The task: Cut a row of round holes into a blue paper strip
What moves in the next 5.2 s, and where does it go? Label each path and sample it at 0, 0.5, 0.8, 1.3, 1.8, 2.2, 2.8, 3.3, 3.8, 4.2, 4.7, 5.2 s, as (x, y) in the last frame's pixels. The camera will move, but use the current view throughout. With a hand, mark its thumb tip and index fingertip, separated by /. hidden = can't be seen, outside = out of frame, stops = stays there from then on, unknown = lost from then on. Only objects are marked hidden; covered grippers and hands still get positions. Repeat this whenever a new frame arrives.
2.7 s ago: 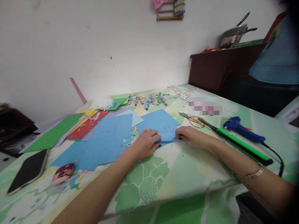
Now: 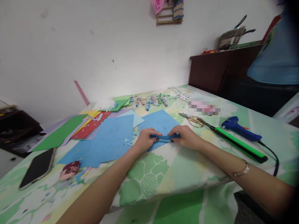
left hand: (156, 139)/(163, 136) (158, 136)/(161, 136) (160, 134)/(159, 134) (161, 134)/(160, 135) (165, 137)/(163, 139) (166, 135)/(162, 136) (164, 138)/(164, 141) (158, 138)/(164, 138) (161, 139)/(163, 138) (164, 136)/(163, 135) (164, 132)/(164, 132) (163, 135)/(165, 133)
right hand: (173, 140)/(168, 137) (172, 141)/(166, 142) (171, 137)/(167, 136) (170, 136)/(168, 135) (171, 136)/(168, 137) (170, 136)/(168, 139) (170, 140)/(167, 141) (172, 140)/(167, 139) (171, 139)/(167, 138) (172, 134)/(168, 134) (173, 129)/(170, 130) (175, 132)/(170, 135)

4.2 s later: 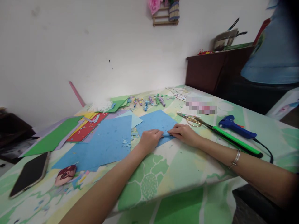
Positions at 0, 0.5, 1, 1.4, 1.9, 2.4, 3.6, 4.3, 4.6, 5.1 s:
blue paper strip: (165, 134) (166, 132) (166, 134) (165, 134) (166, 136) (165, 137) (164, 137) (161, 139) stops
left hand: (163, 136)/(162, 135) (163, 132)/(163, 132) (162, 135)/(164, 133) (164, 137)/(163, 138) (157, 142)/(159, 146) (156, 142)/(156, 145) (149, 144)/(150, 150) (150, 145)/(151, 149) (149, 147)/(152, 151) (150, 147)/(152, 149)
right hand: (171, 134)/(167, 134) (172, 129)/(169, 130) (174, 132)/(168, 135) (174, 135)/(169, 137) (175, 140)/(173, 141) (176, 140)/(176, 139) (183, 138)/(182, 139) (177, 138)/(172, 142) (174, 141)/(170, 142) (171, 140)/(167, 143)

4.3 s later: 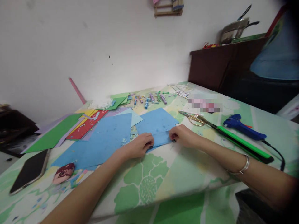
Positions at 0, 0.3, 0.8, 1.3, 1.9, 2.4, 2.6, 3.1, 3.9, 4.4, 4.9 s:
left hand: (150, 144)/(151, 148) (149, 147)/(151, 151) (150, 147)/(152, 149) (153, 146)/(157, 147) (159, 145)/(157, 145) (157, 142)/(157, 145) (157, 142)/(159, 145) (163, 142)/(160, 142) (153, 143)/(150, 146) (157, 141)/(158, 142) (161, 139)/(159, 136)
right hand: (178, 138)/(173, 141) (176, 141)/(170, 142) (172, 140)/(168, 142) (172, 141)/(166, 144) (165, 142)/(161, 145) (165, 140)/(161, 143) (165, 140)/(162, 142) (171, 138)/(167, 141) (179, 134)/(178, 138) (171, 137)/(168, 140) (164, 136)/(165, 133)

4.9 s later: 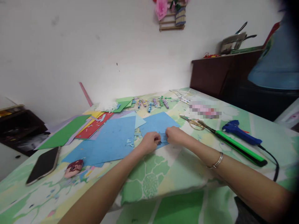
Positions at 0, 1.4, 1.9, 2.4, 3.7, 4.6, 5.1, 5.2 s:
blue paper strip: (163, 138) (161, 138) (161, 139) (161, 136) (161, 132) (162, 134) stops
left hand: (163, 141)/(161, 139) (160, 139)/(157, 138) (160, 142)/(158, 142) (158, 138)/(157, 137) (158, 136)/(157, 133) (161, 139)/(158, 134) (160, 140)/(155, 138) (161, 140)/(155, 137)
right hand: (165, 139)/(167, 136) (163, 138)/(165, 137) (164, 140)/(165, 139) (171, 136)/(167, 134) (168, 130)/(166, 130) (169, 131)/(163, 133) (165, 141)/(164, 136) (165, 140)/(164, 137)

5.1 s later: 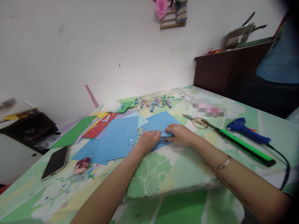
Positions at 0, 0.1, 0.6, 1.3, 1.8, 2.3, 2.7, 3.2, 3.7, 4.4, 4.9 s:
left hand: (162, 139)/(157, 137) (163, 140)/(157, 136) (161, 138)/(159, 134) (161, 139)/(158, 137) (161, 140)/(160, 138) (158, 134)/(158, 133) (161, 130)/(160, 131) (160, 133)/(160, 132) (163, 139)/(161, 139) (162, 141)/(161, 138) (158, 141)/(157, 139)
right hand: (167, 140)/(166, 135) (167, 139)/(166, 136) (166, 135)/(162, 133) (167, 138)/(164, 138) (169, 138)/(165, 139) (169, 135)/(166, 137) (166, 131)/(160, 128) (161, 137)/(160, 140) (166, 138)/(163, 140) (162, 136)/(165, 135) (164, 137)/(167, 137)

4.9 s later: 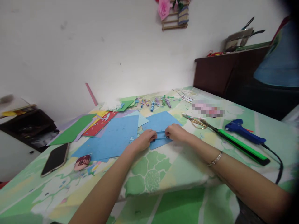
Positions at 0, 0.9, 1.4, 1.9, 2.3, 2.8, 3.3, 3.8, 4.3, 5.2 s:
blue paper strip: (161, 135) (167, 134) (170, 134) (171, 134) (170, 135) (169, 136) (165, 136) (167, 134) (165, 135) (165, 136)
left hand: (158, 140)/(157, 138) (166, 141)/(165, 138) (168, 137)/(167, 134) (171, 140)/(169, 138) (169, 141)/(167, 139) (169, 141)/(167, 138) (166, 138)/(164, 135) (163, 138)/(161, 135) (159, 135)/(157, 132) (152, 140)/(151, 136)
right hand: (164, 136)/(167, 136) (172, 134)/(173, 136) (175, 133)/(176, 134) (174, 134)/(177, 135) (180, 134)/(177, 136) (174, 138)/(171, 139) (165, 136)/(166, 133) (179, 136)/(176, 138) (171, 128)/(172, 125) (186, 137)/(182, 134)

